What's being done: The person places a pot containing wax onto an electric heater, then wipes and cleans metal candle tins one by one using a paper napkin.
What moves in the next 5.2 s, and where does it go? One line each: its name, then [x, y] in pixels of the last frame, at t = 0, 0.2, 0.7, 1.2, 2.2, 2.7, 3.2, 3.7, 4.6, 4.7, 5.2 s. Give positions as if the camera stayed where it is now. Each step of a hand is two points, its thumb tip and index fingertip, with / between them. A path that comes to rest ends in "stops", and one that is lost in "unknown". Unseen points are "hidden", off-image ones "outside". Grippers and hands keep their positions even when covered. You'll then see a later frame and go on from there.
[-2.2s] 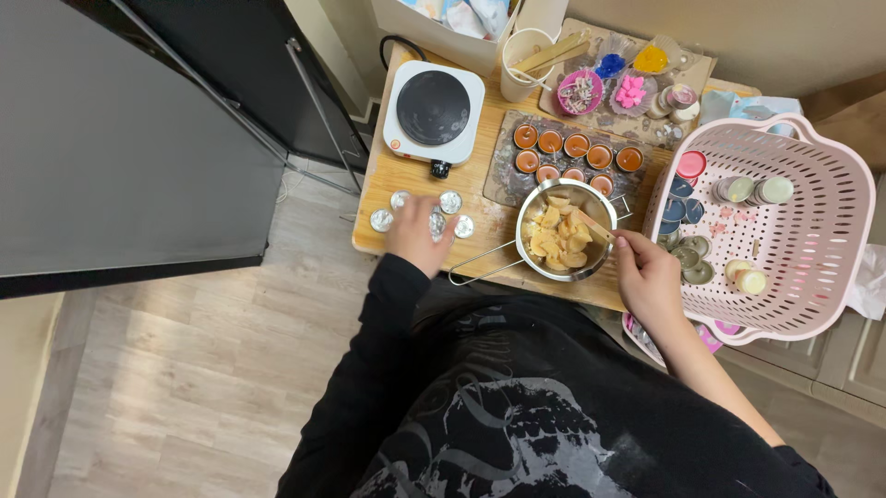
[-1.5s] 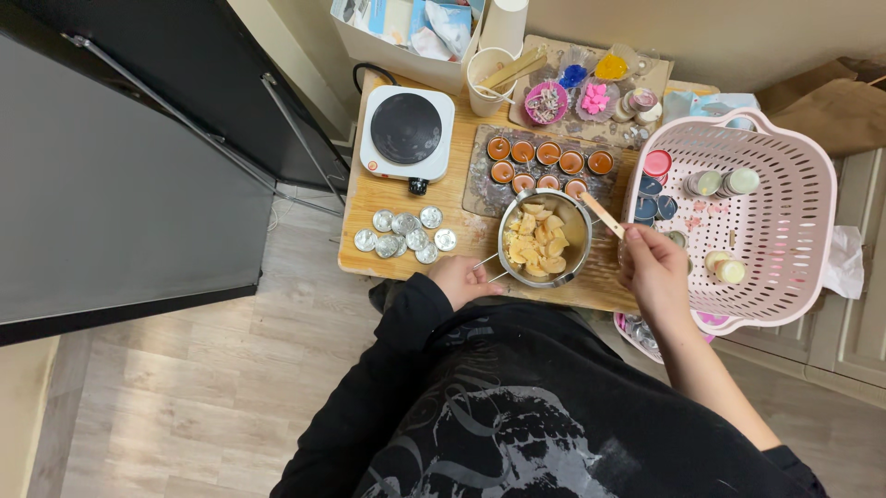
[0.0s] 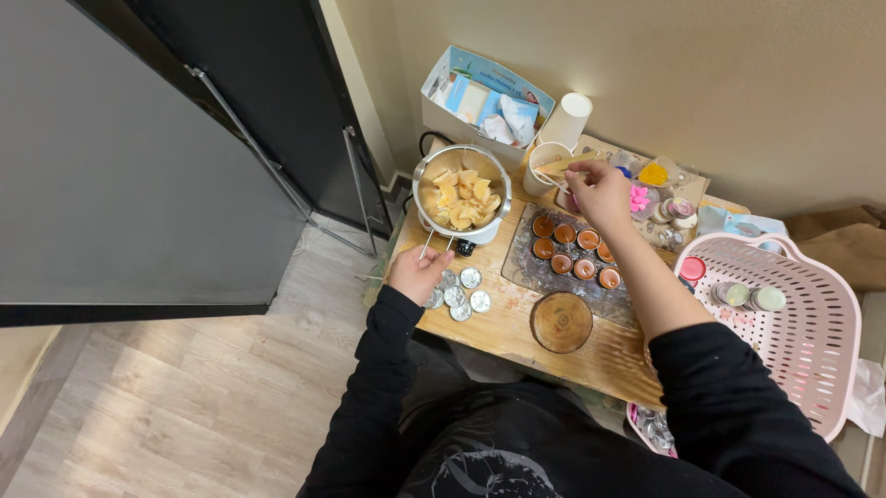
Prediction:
steel melting pot with wax chunks: [461, 191] [458, 189] [452, 189] [445, 190] [446, 191] [442, 191] [444, 190] [475, 171] stops
black heater knob: [465, 248] [465, 248] [465, 248] [452, 248] [451, 249] [446, 249] [443, 248] [474, 235] stops
white paper napkin: [868, 397] [868, 397] [868, 397] [868, 397] [868, 397] [868, 397] [868, 397] [868, 397] [823, 366] [813, 363] [822, 369]
left hand: [450, 255]/[440, 265] [447, 251]/[441, 260] [442, 256]/[439, 260] [433, 256]/[432, 257] [436, 259]/[432, 258] [432, 257]/[430, 256] [431, 256]/[430, 254] [419, 242]/[397, 224] [724, 328]/[728, 300] [725, 331]/[732, 304] [779, 352]/[788, 327]
right hand: [569, 174]/[572, 171] [573, 184]/[582, 177] [455, 260]/[461, 268] [452, 251]/[450, 260] [449, 247]/[447, 257] [445, 253]/[447, 259] [452, 253]/[449, 267] [506, 273]/[483, 273] [811, 374]/[853, 357] [798, 371]/[834, 377] [829, 374]/[859, 385]

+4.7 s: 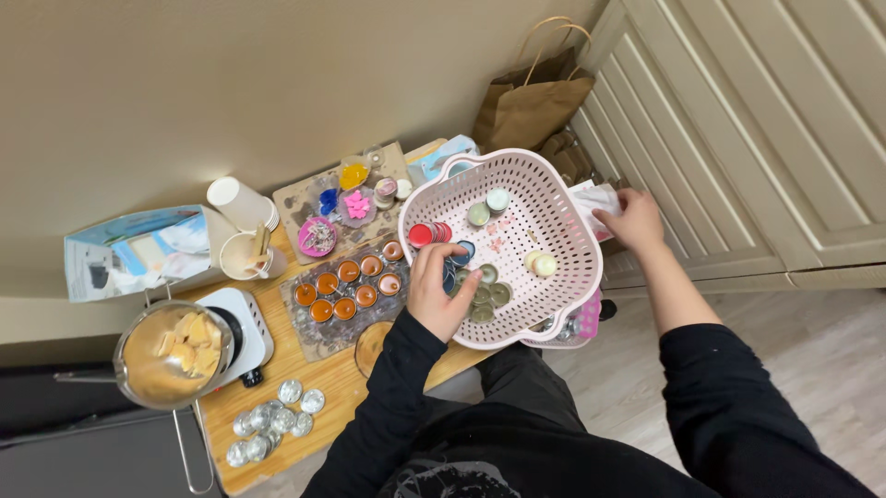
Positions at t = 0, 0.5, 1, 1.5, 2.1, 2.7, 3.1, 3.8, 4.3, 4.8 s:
white paper napkin: [595, 205] [596, 208] [602, 208] [618, 209] [644, 207] [705, 206] [637, 204] [410, 276] [351, 331] [331, 321]
left hand: [475, 276]/[460, 254] [529, 249]/[518, 227] [619, 269]/[614, 242] [628, 293]/[617, 248] [632, 293]/[632, 247] [637, 295]/[616, 255] [571, 228]/[572, 193] [406, 292]/[405, 297] [342, 346]/[342, 337] [281, 407]/[253, 403]
right hand: [598, 215]/[618, 198] [607, 205]/[628, 195] [613, 209]/[625, 207] [624, 207]/[638, 210] [668, 197]/[682, 199] [777, 183]/[753, 194] [703, 171]/[668, 157] [438, 246]/[436, 247] [363, 318]/[361, 320] [338, 307]/[341, 312]

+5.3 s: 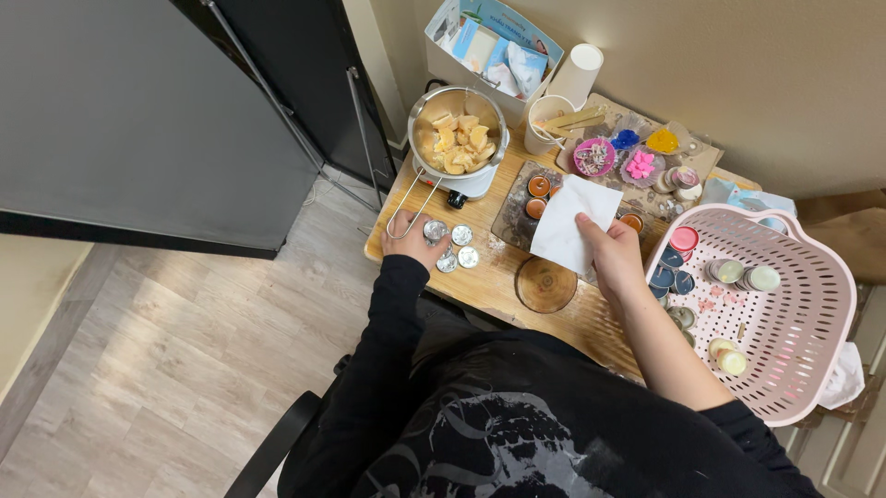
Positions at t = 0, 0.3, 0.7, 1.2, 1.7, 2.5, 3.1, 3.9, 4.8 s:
white paper napkin: [574, 223] [567, 222] [610, 223] [623, 237] [621, 245] [620, 246] [630, 241] [650, 223] [606, 238]
small metal candle tin: hidden [501, 238] [590, 234] [608, 243] [611, 243] [616, 240] [620, 238] [634, 224] [614, 242]
left hand: [448, 240]/[429, 223] [510, 255]/[504, 222] [590, 253]/[599, 210] [616, 261]/[627, 220] [616, 263]/[636, 216] [618, 263]/[640, 219] [633, 259]/[646, 220] [637, 241]/[643, 200] [597, 189]/[611, 216]
right hand: [583, 217]/[573, 221] [571, 229]/[565, 232] [627, 239]/[605, 230] [623, 240]/[622, 238] [624, 239]/[622, 243] [616, 245]/[613, 232] [635, 235]/[640, 234] [649, 240]/[652, 226] [609, 259]/[599, 241]

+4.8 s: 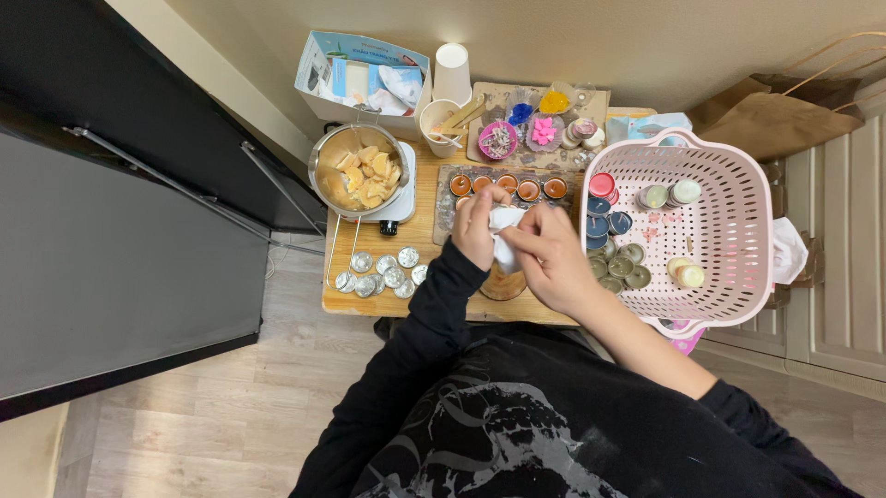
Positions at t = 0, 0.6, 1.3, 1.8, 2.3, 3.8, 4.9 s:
white paper napkin: [507, 231] [522, 225] [524, 214] [522, 206] [525, 212] [530, 200] [549, 253]
small metal candle tin: [519, 230] [517, 241] hidden hidden hidden [501, 224] [452, 228]
left hand: [485, 189]/[510, 206] [513, 200]/[523, 221] [481, 194]/[499, 222] [483, 200]/[503, 217] [492, 202]/[523, 217] [513, 242]/[507, 203] [465, 239]/[450, 212]
right hand: [517, 249]/[501, 237] [532, 250]/[520, 237] [524, 263]/[505, 231] [523, 253]/[504, 229] [514, 244]/[514, 236] [525, 238]/[508, 216] [547, 218]/[531, 212]

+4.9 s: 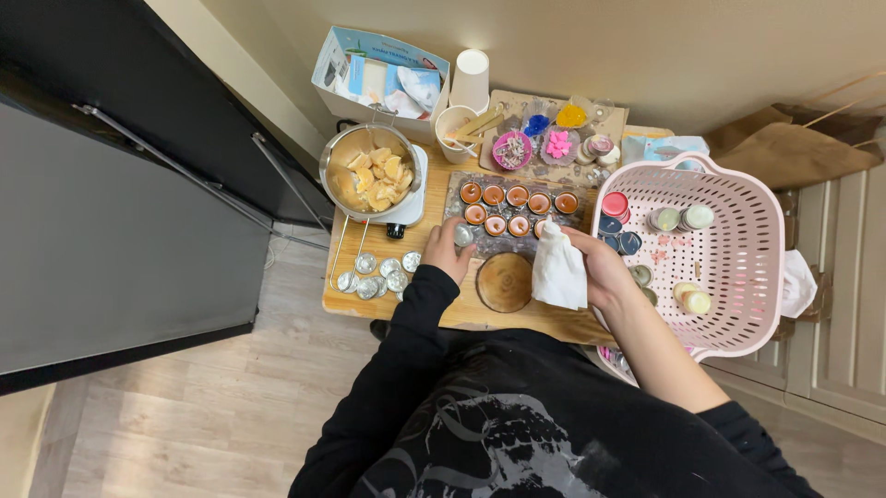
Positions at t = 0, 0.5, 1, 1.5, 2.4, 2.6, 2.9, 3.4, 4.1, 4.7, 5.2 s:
white paper napkin: [558, 268] [551, 268] [526, 266] [495, 283] [494, 270] [476, 272] [487, 267] [534, 248] [528, 251] [508, 240] [504, 247]
small metal candle tin: hidden hidden hidden hidden [379, 265] [426, 271] [463, 266] [483, 258] [500, 260] [499, 266] [496, 271]
left hand: [474, 248]/[460, 221] [472, 256]/[459, 221] [485, 245]/[479, 226] [462, 267]/[458, 265] [371, 265]/[365, 266] [418, 265]/[411, 263] [464, 260]/[462, 248] [504, 273]/[496, 238] [523, 268]/[498, 235] [519, 267]/[508, 239] [516, 273]/[507, 241]
right hand: [558, 234]/[543, 227] [557, 237]/[543, 232] [553, 229]/[533, 223] [508, 257]/[502, 267] [511, 251]/[504, 256] [487, 259]/[484, 259] [490, 258]/[488, 251] [545, 238]/[551, 237] [526, 251]/[526, 255] [498, 279]/[496, 270] [501, 287]/[495, 276]

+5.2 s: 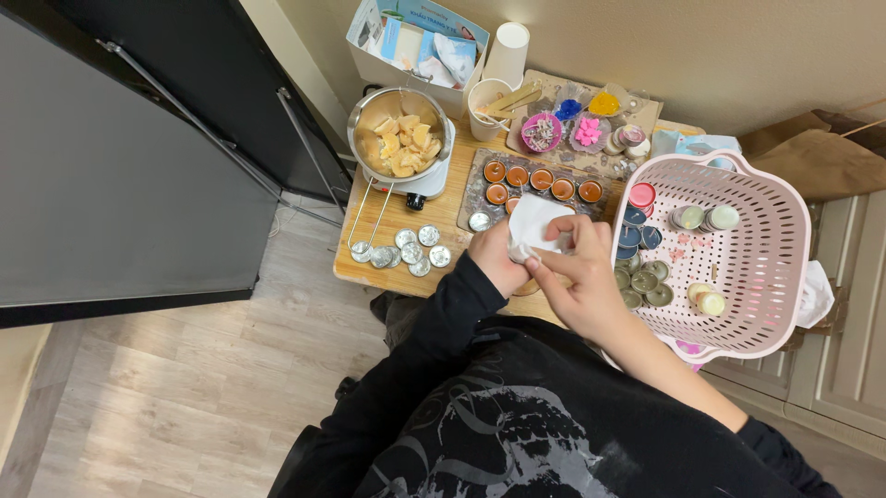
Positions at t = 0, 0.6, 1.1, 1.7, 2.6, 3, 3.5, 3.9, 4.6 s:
white paper napkin: [537, 225] [534, 228] [538, 214] [536, 242] [541, 224] [539, 245] [578, 232] [615, 224] [620, 225]
small metal candle tin: [521, 252] [522, 258] [522, 253] [523, 252] [523, 250] [515, 242] [505, 235] [491, 236] hidden
left hand: [541, 255]/[536, 222] [540, 256]/[531, 227] [541, 254]/[535, 230] [543, 246]/[527, 222] [549, 253]/[532, 220] [545, 249]/[538, 210] [520, 251]/[512, 221] [502, 251]/[492, 221] [496, 245]/[488, 206]
right hand: [529, 267]/[524, 254] [535, 266]/[527, 256] [533, 253]/[530, 243] [539, 241]/[525, 249] [547, 252]/[545, 238] [550, 235]/[544, 249] [617, 215]/[596, 212] [656, 215]/[637, 205] [664, 216]/[643, 204]

